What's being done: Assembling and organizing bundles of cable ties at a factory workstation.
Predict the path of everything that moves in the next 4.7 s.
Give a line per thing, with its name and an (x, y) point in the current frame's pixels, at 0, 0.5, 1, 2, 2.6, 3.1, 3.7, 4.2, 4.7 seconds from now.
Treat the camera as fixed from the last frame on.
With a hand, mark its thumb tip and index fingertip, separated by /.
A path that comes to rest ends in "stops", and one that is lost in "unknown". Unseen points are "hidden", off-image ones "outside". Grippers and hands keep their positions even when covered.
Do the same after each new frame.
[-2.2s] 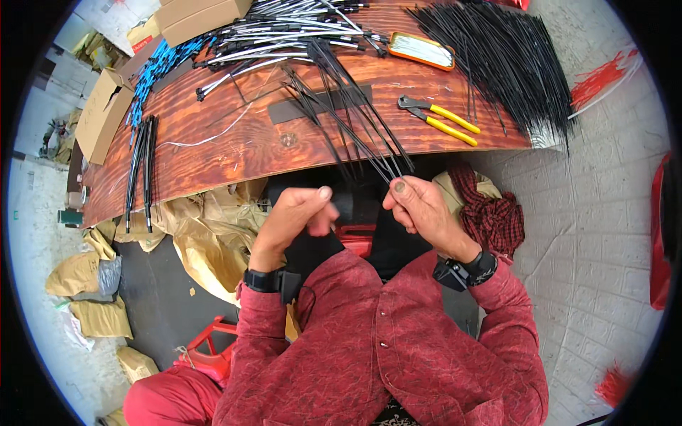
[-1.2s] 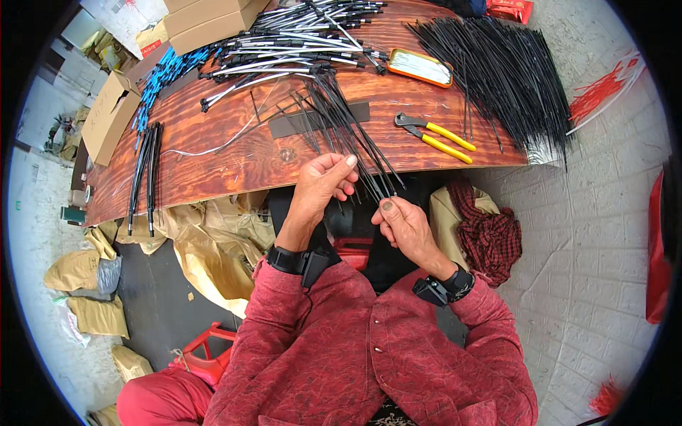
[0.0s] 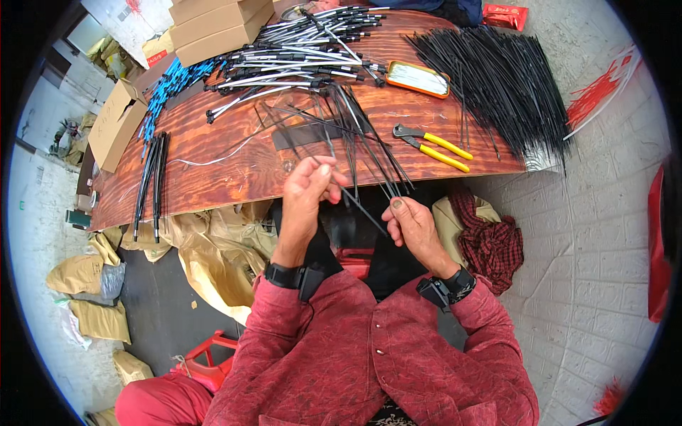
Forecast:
bundle of thin black rods: (343, 151) (310, 143) (336, 88) (347, 96) (328, 113) (321, 114) (329, 114) (330, 114) (319, 123)
left hand: (326, 166)/(333, 162) (203, 180)/(212, 169) (228, 173)/(242, 169) (311, 149)/(322, 137) (337, 138)/(339, 122) (334, 146)/(337, 129) (288, 101)/(301, 94) (275, 99)/(289, 90) (230, 104)/(240, 95)
right hand: (398, 199)/(388, 218) (423, 190)/(412, 210) (451, 154)/(434, 174) (427, 169)/(411, 189) (393, 198)/(384, 212) (384, 192)/(373, 209) (397, 196)/(389, 207) (403, 199)/(394, 207) (425, 178)/(409, 187)

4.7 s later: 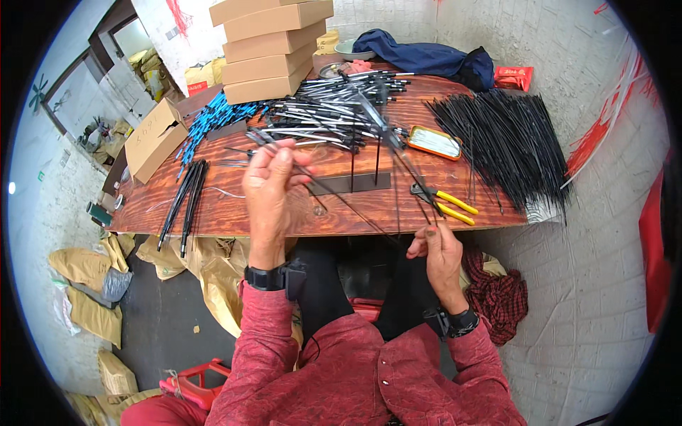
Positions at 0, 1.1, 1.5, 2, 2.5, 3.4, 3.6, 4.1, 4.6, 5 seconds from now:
bundle of thin black rods: (352, 176) (346, 183) (346, 187) (343, 187) (343, 185) (344, 184) (343, 182) (292, 177) (261, 177) (293, 180)
left hand: (283, 150)/(291, 144) (315, 153)/(320, 151) (322, 159)/(323, 158) (323, 159)/(320, 161) (323, 161)/(324, 163) (314, 157)/(326, 152) (318, 159)/(331, 154) (251, 147)/(264, 137) (236, 150)/(246, 146) (278, 150)/(292, 147)
right hand: (433, 227)/(420, 236) (418, 244)/(404, 266) (428, 238)/(410, 256) (436, 231)/(420, 246) (430, 237)/(416, 253) (399, 250)/(395, 263) (400, 248)/(395, 261) (439, 229)/(423, 240) (470, 214)/(452, 224) (417, 232)/(403, 240)

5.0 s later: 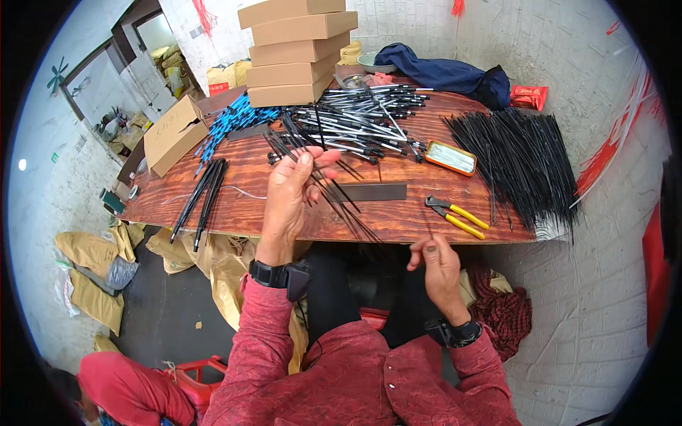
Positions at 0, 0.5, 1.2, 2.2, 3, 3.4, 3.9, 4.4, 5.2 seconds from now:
bundle of thin black rods: (318, 183) (336, 190) (341, 200) (270, 262) (253, 287) (278, 275) (335, 265) (327, 281) (297, 275)
left hand: (305, 153)/(318, 152) (321, 159)/(332, 155) (342, 188)/(352, 181) (277, 272)/(291, 252) (260, 288)/(277, 277) (289, 288)/(305, 281) (338, 280)/(346, 279) (321, 272)/(329, 265) (289, 269)/(297, 262)
right hand: (432, 241)/(417, 249) (397, 257)/(396, 259) (388, 251)/(388, 240) (299, 280)/(308, 290) (280, 285)/(286, 293) (299, 293)/(304, 298) (345, 291)/(341, 299) (418, 307)/(411, 312) (432, 391)/(434, 391)

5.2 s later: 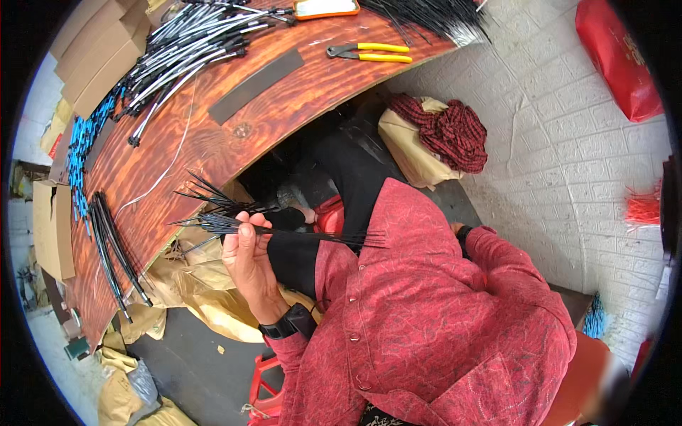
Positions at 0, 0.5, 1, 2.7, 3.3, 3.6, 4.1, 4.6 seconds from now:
bundle of thin black rods: (256, 226) (260, 218) (272, 210) (302, 166) (299, 164) (302, 162) (306, 160) (304, 166)
left hand: (242, 226)/(243, 213) (253, 223)/(253, 209) (266, 208)/(267, 196) (315, 174)/(317, 166) (322, 172)/(324, 169) (322, 173)/(322, 170) (310, 174)/(310, 170) (313, 174)/(313, 172)
right hand: (437, 235)/(438, 234) (424, 241)/(420, 242) (467, 248)/(463, 254) (342, 177)/(352, 179) (341, 173)/(351, 175) (343, 175)/(352, 174) stops

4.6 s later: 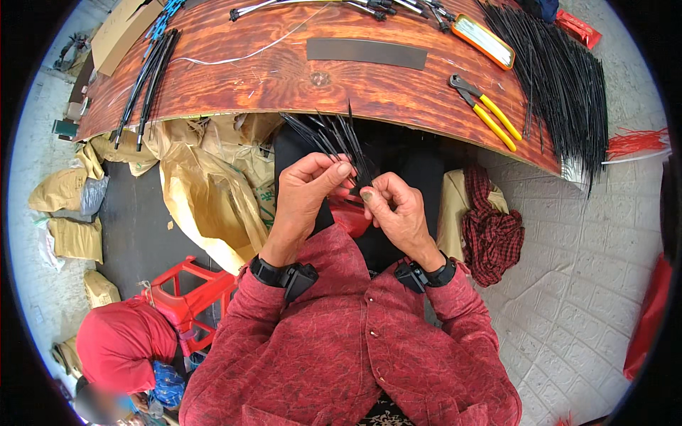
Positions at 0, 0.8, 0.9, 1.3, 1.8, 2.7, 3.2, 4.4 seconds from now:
bundle of thin black rods: (341, 151) (350, 157) (354, 158) (350, 161) (339, 167) (343, 180) (346, 174) (295, 213)
right hand: (365, 192)/(372, 199) (374, 203)/(378, 211) (378, 204)/(382, 212) (376, 205)/(381, 211) (368, 210)/(375, 215) (364, 222)/(374, 223) (369, 212)/(378, 216) (339, 245)/(349, 248)

